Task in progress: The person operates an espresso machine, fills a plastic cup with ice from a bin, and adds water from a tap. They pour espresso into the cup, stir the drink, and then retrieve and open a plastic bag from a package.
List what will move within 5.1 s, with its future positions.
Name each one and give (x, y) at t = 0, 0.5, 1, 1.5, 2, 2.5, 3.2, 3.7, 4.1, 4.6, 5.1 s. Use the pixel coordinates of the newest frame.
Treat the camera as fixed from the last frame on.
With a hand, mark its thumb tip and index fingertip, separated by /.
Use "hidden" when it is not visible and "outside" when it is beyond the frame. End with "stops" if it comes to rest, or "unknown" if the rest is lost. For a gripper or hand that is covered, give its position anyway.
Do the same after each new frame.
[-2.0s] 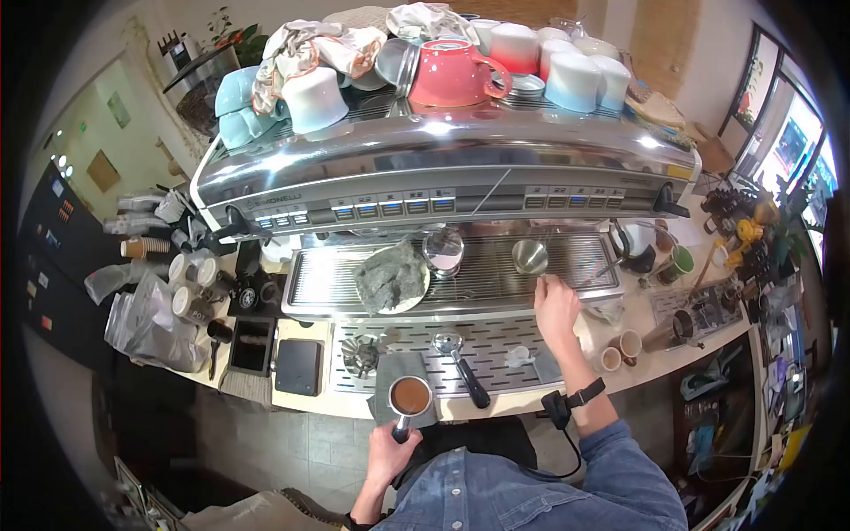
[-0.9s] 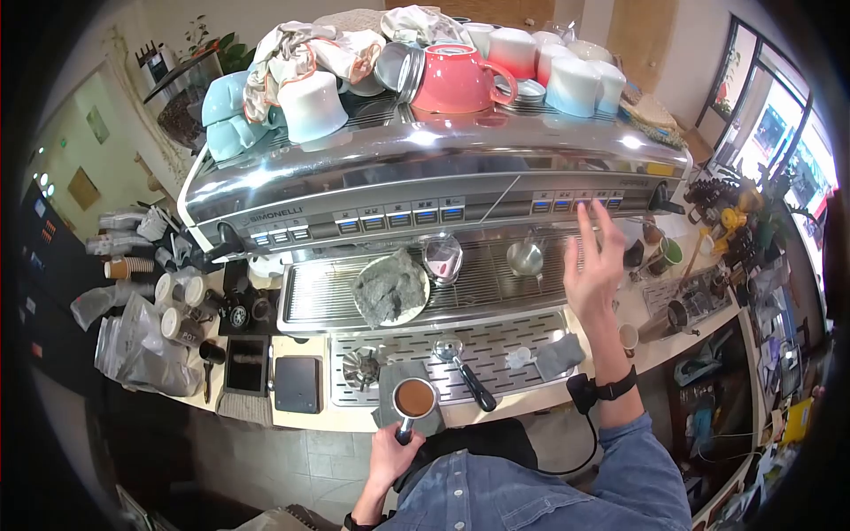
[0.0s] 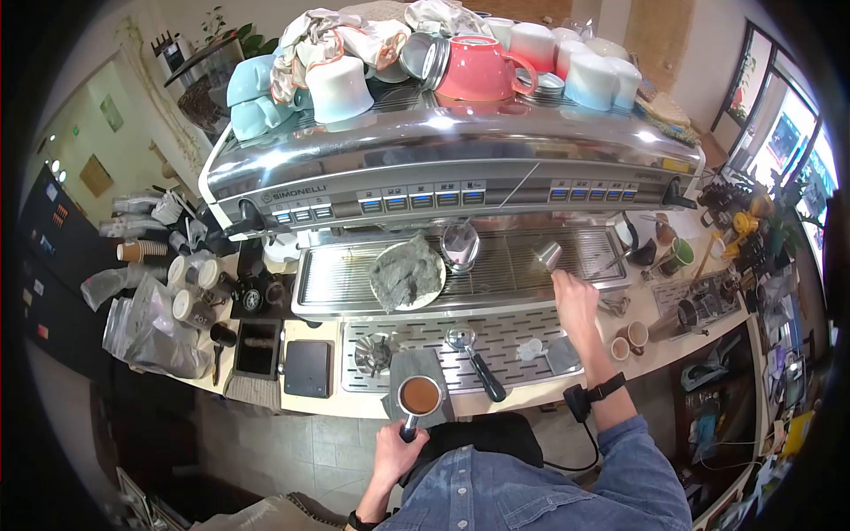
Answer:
black-handled portafilter with coffee grounds: (417, 404) (430, 392) (447, 351) (476, 336) (560, 265) (531, 227) (562, 255) (572, 248) stops
small steel espresso cup: (549, 255) (570, 252) (574, 253) (574, 253) (574, 253) (574, 253) (574, 253) (574, 253) (574, 253) (566, 247) (554, 245)
left hand: (423, 432)/(415, 435) (440, 423)/(428, 427) (459, 378)/(462, 381) (487, 375)/(487, 365) (435, 395)/(444, 397) (427, 405)/(434, 407) (530, 264)/(552, 280) (589, 256)/(585, 280) (577, 259)/(581, 278) (465, 365)/(478, 376) (446, 376)/(460, 388)
right hand: (555, 277)/(559, 277) (579, 268)/(574, 270) (497, 367)/(492, 376) (474, 388)/(473, 381) (526, 287)/(532, 290) (510, 224)/(515, 225) (683, 229)/(677, 224) (696, 196)/(679, 202) (690, 211)/(679, 204) (553, 259)/(585, 234) (545, 268)/(576, 238)

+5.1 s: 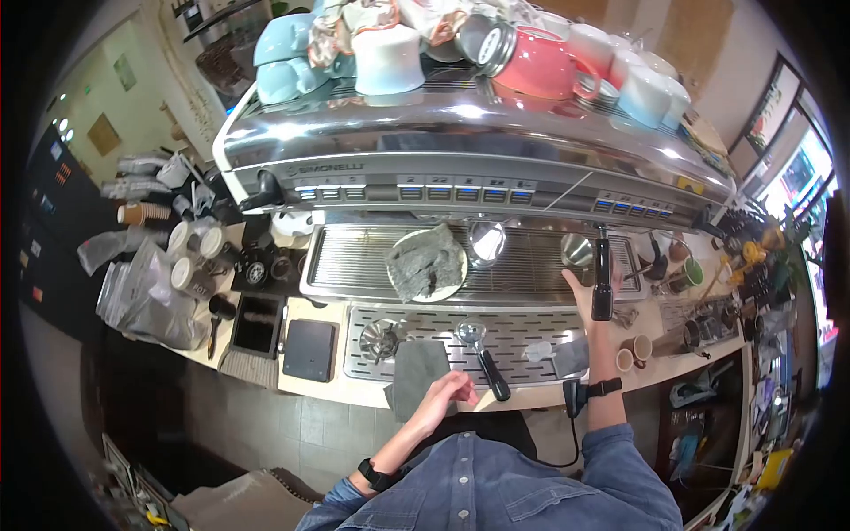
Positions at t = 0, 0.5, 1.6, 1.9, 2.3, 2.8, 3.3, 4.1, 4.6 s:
left hand: (459, 374)/(471, 387) (506, 388)/(508, 401) (472, 414)/(474, 425) (471, 411)/(476, 420) (472, 416)/(477, 424) (478, 416)/(481, 425) (490, 419)/(490, 429) (490, 417)/(486, 427) (485, 415)/(480, 425)
right hand: (567, 273)/(602, 247) (603, 260)/(652, 218) (622, 268)/(611, 266) (585, 275)/(593, 270) (584, 275)/(589, 272) (610, 279)/(604, 282) (595, 283)/(593, 290) stops

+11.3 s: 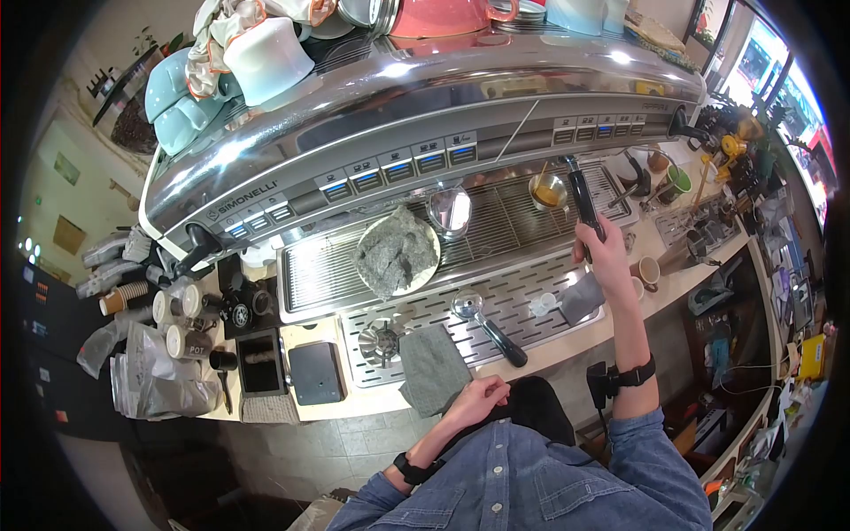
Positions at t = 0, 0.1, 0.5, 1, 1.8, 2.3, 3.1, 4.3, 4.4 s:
left hand: (507, 388)/(506, 395) (507, 388)/(506, 395) (506, 388)/(504, 394) (507, 389)/(505, 394) (504, 394)/(503, 393) (484, 384)/(477, 381) (469, 392)/(464, 385) (495, 389)/(488, 382) (496, 387)/(490, 381)

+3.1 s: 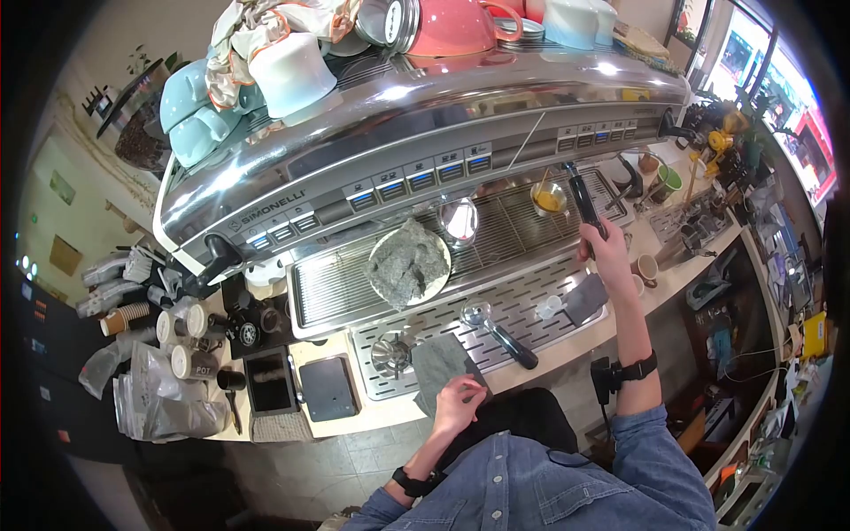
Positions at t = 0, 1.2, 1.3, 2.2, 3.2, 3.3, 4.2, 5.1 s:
black-handled portafilter with coffee grounds: (580, 196) (578, 198) (577, 198) (577, 198) (586, 180) (585, 209) hidden hidden
left hand: (485, 395)/(479, 390) (510, 390)/(503, 384) (511, 389)/(504, 384) (511, 385)/(505, 382) (433, 433)/(434, 433) (408, 451)/(410, 448) (279, 518)/(285, 519) (240, 502)/(245, 505)
right hand: (583, 225)/(583, 236) (580, 227)/(583, 233) (581, 227)/(583, 234) (580, 227)/(583, 234) (591, 211)/(606, 197) (581, 253)/(597, 238) (95, 338)/(94, 327) (94, 281)/(81, 276)

